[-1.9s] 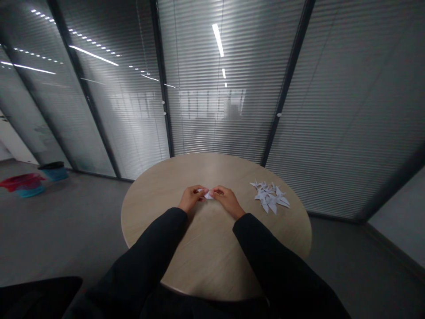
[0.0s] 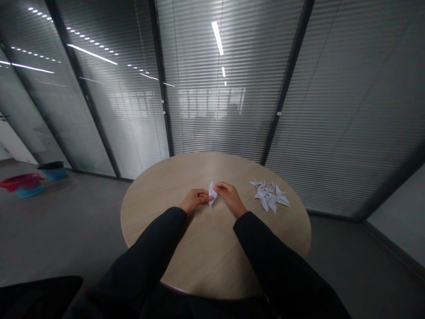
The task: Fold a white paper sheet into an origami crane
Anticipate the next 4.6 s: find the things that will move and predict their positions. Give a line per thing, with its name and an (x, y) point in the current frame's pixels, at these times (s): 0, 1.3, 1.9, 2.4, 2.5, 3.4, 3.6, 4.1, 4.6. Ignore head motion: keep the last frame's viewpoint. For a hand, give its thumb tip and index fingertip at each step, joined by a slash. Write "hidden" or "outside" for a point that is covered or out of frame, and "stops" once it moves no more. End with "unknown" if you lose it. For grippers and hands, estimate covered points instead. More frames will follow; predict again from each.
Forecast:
left hand: (214, 199)/(212, 198) (211, 192)/(210, 191) (211, 192)/(210, 192) (208, 190)/(209, 190) stops

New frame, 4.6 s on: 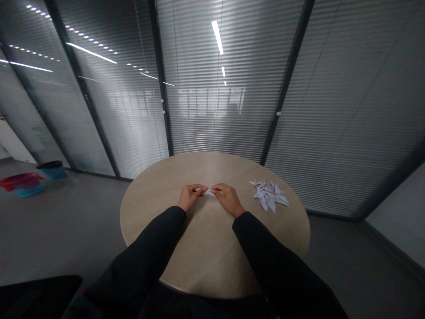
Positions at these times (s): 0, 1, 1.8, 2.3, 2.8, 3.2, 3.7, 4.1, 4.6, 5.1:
left hand: (207, 189)/(207, 189) (208, 189)/(207, 191) (208, 189)/(207, 188) (205, 185)/(206, 182) (209, 190)/(203, 179) (207, 188)/(203, 180) (204, 186)/(204, 181) (202, 184)/(204, 182) (204, 185)/(205, 183) (210, 191)/(209, 188)
right hand: (212, 191)/(211, 191) (211, 191)/(211, 193) (209, 193)/(209, 195) (210, 192)/(210, 195) (209, 193)/(209, 196) (208, 193)/(208, 196) (208, 193)/(208, 196) (207, 194)/(207, 197) (207, 197)/(207, 199) (213, 189)/(213, 192)

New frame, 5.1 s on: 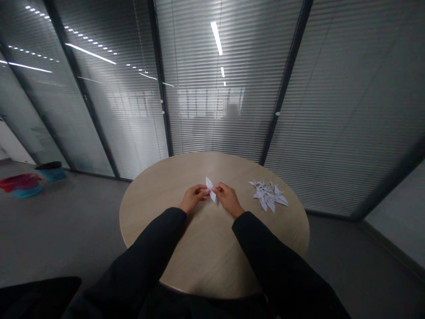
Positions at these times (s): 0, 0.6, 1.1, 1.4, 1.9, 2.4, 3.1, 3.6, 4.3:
white folded origami paper: (211, 191) (207, 191) (206, 190) (205, 189) (208, 196) (211, 197) (213, 197) (214, 197) (205, 196)
left hand: (210, 191)/(208, 188) (208, 190)/(206, 191) (209, 191)/(209, 193) (209, 190)/(208, 194) (213, 195)/(211, 201) (214, 198)/(214, 201) (216, 204)/(214, 206) (216, 203)/(214, 205) (209, 193)/(209, 196)

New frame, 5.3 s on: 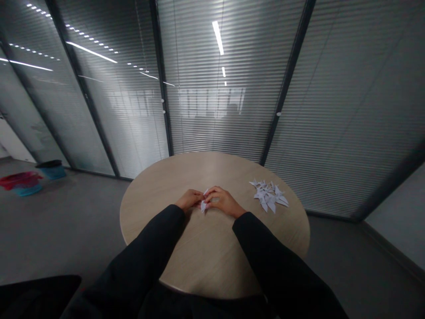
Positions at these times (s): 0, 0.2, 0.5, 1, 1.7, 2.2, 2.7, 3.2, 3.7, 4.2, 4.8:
white folded origami paper: (204, 203) (203, 204) (203, 206) (201, 204) (204, 196) (204, 197) (207, 196) (204, 193) (207, 193) stops
left hand: (207, 199)/(206, 201) (207, 200)/(206, 203) (207, 202)/(205, 205) (205, 198)/(204, 200) (203, 192)/(205, 192) (204, 195)/(206, 194) (208, 195)/(208, 194) (202, 188)/(204, 191) (208, 190)/(207, 189) (210, 195)/(209, 188) (211, 194)/(209, 189)
right hand: (205, 206)/(204, 203) (205, 206)/(204, 203) (204, 208)/(204, 205) (204, 202)/(202, 201) (206, 194)/(205, 195) (204, 200)/(203, 197) (206, 195)/(207, 196) (209, 196)/(205, 196) (209, 193)/(211, 192) (210, 192)/(212, 192) (211, 191)/(212, 190)

